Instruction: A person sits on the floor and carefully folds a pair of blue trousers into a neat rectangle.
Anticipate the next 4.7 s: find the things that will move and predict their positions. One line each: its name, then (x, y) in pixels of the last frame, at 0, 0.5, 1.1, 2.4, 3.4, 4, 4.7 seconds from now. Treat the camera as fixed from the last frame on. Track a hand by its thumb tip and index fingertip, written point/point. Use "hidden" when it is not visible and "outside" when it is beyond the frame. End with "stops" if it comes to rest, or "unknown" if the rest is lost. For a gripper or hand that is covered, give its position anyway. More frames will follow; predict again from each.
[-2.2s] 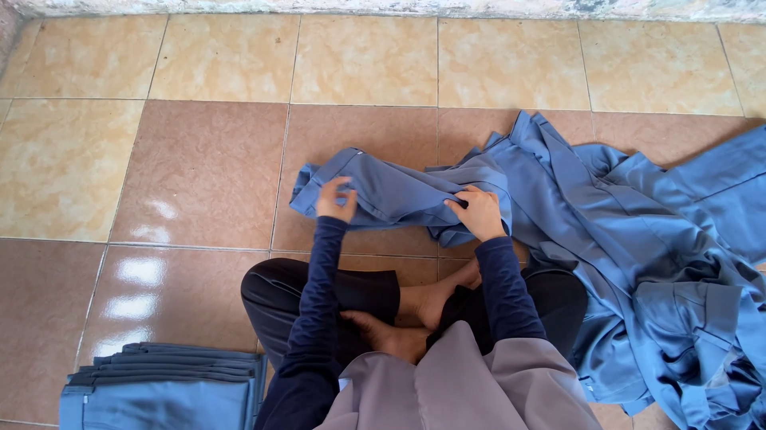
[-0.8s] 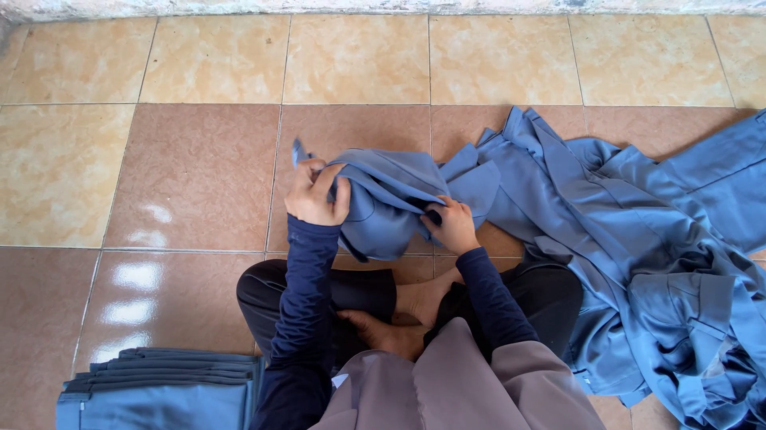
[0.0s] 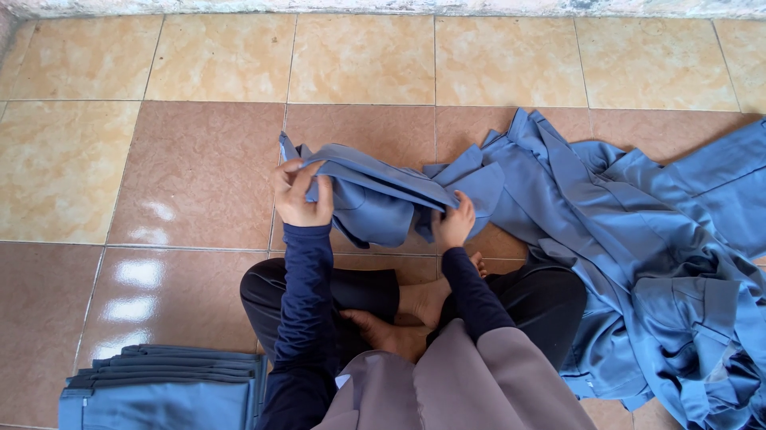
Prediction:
blue trousers: (385, 195) (383, 193) (389, 194) (406, 164) (392, 187) (348, 194) (331, 193)
left hand: (320, 171)/(326, 163) (304, 169)/(299, 160) (290, 157)/(288, 149) (284, 139)/(280, 132) (383, 230)/(356, 204) (307, 238)/(269, 218) (332, 235)/(301, 205)
right hand: (435, 210)/(442, 209) (519, 200)/(514, 194) (506, 228)/(518, 210) (561, 149)/(577, 157) (476, 225)/(477, 215) (479, 225)/(495, 211) (473, 229)/(485, 216)

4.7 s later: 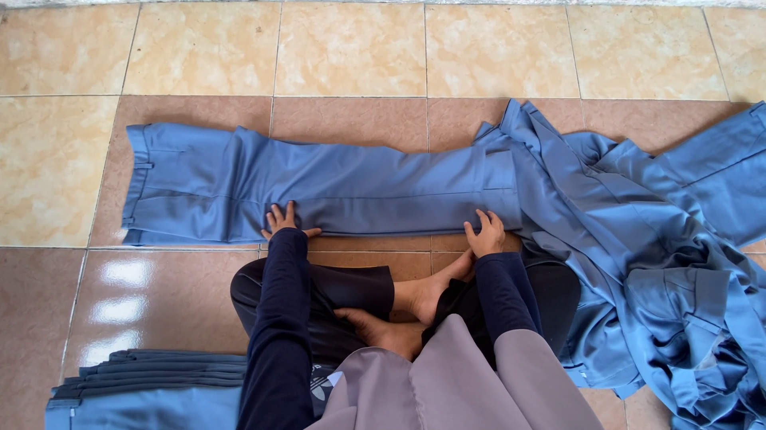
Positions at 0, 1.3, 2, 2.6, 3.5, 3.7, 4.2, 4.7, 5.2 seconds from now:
blue trousers: (321, 188) (299, 186) (297, 188) (298, 189) (328, 193) (352, 195) (328, 192) (312, 194) (300, 195)
left hand: (323, 231)/(290, 200) (334, 232)/(303, 198) (334, 232)/(306, 200) (330, 236)/(319, 217) (340, 237)/(333, 231) (332, 227)/(324, 219) (340, 232)/(328, 219) (386, 203)/(383, 206) (358, 207)/(355, 198)
right hand: (465, 222)/(477, 209) (501, 189)/(499, 182) (486, 203)/(492, 199) (484, 214)/(495, 214) (531, 206)/(534, 204) (562, 207)/(553, 206) (455, 207)/(461, 202) (403, 216)/(406, 209) (437, 216)/(451, 204)

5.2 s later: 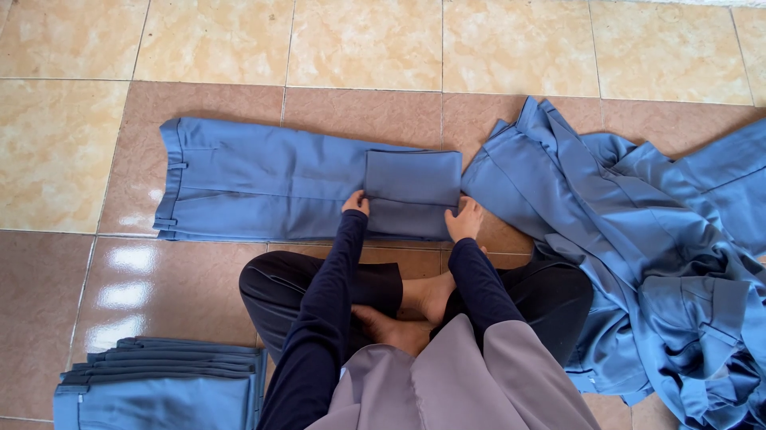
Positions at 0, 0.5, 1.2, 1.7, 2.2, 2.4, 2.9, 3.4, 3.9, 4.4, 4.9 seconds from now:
blue trousers: (309, 183) (294, 180) (289, 183) (305, 180) (409, 182) (420, 185) (418, 186) (418, 187) (421, 188) (424, 186) (387, 181)
left hand: (367, 197)/(364, 188) (301, 184)/(298, 175) (292, 200)/(286, 201) (320, 208)/(304, 197) (330, 203)/(306, 190) (337, 204)/(308, 191) (298, 202)/(287, 202) (295, 212)/(287, 211) (298, 211)/(290, 209) (314, 199)/(304, 191) (420, 177)/(418, 183)
right hand: (446, 209)/(462, 197) (427, 211)/(440, 211) (411, 215)/(421, 212) (432, 207)/(439, 206) (544, 197)/(550, 195) (552, 201)/(561, 205) (528, 211)/(540, 194) (533, 209)/(543, 197) (554, 204)/(570, 196) (536, 202)/(544, 187) (434, 202)/(426, 182)

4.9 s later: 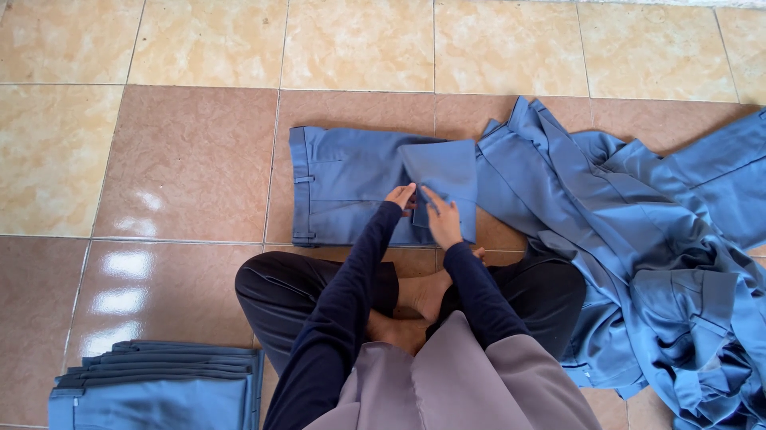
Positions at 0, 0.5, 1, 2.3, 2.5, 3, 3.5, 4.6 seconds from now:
blue trousers: (383, 186) (374, 185) (350, 186) (379, 164) (378, 165) (379, 177) stops
left hand: (415, 182)/(413, 188) (376, 179)/(369, 169) (289, 184)/(280, 172) (352, 214)/(335, 214) (359, 223)/(340, 219) (350, 214)/(332, 215) (350, 217)/(337, 219) (343, 223)/(326, 228)
right hand: (429, 205)/(421, 186) (421, 217)/(429, 202) (410, 223)/(412, 204) (417, 221)/(419, 200) (414, 216)/(423, 206) (417, 221)/(422, 212) (416, 221)/(430, 214) (420, 218)/(430, 209)

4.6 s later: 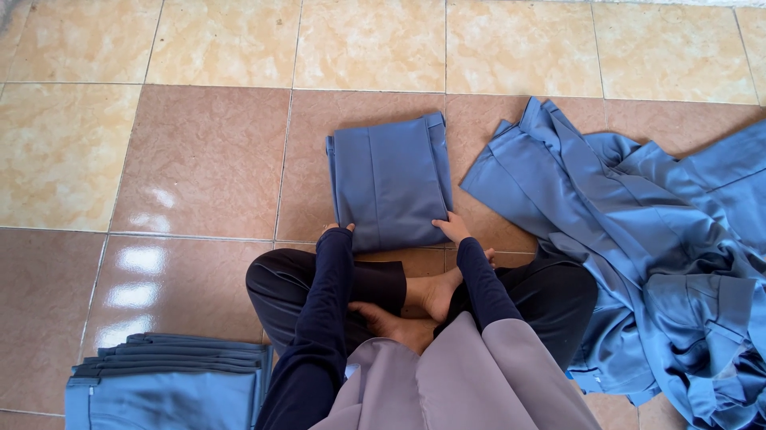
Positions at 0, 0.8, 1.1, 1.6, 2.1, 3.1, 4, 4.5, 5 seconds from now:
blue trousers: (390, 183) (392, 186) (390, 186) (393, 187) (395, 191) (502, 156) (404, 180) stops
left hand: (352, 224)/(335, 229) (347, 222)/(337, 233) (346, 222)/(337, 232) (342, 215)/(331, 212) (358, 214)/(344, 210) (360, 214)/(352, 209) (360, 221)/(354, 208) (360, 212)/(345, 215) (355, 212)/(349, 216)
right hand: (429, 220)/(439, 211) (432, 231)/(442, 226) (432, 239)/(445, 224) (439, 218)/(452, 217) (438, 217)/(449, 208) (499, 151)/(498, 137) (436, 200)/(444, 189) (444, 207)/(465, 197) (453, 209)/(464, 214)

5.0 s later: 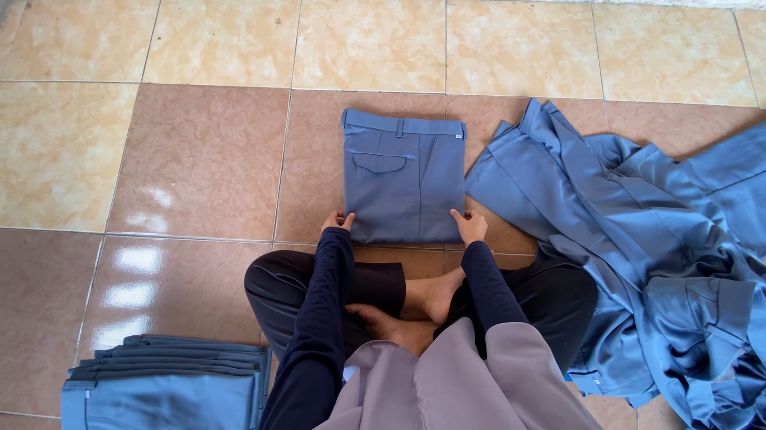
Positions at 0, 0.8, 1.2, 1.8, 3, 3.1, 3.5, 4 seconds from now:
blue trousers: (403, 178) (402, 178) (404, 178) (406, 192) (406, 204) (404, 205) (403, 204) (387, 205)
left hand: (353, 212)/(347, 215) (362, 226)/(353, 220) (356, 219)/(349, 223) (353, 213)/(344, 213) (365, 195)/(345, 200) (367, 191)/(346, 197) (359, 193)/(349, 195) (325, 195)/(332, 196)
right hand: (452, 209)/(462, 214) (438, 224)/(448, 219) (442, 216)/(453, 218) (455, 204)/(460, 206) (442, 200)/(454, 203) (442, 198)/(453, 205) (448, 197)/(456, 204) (439, 185)/(435, 186)

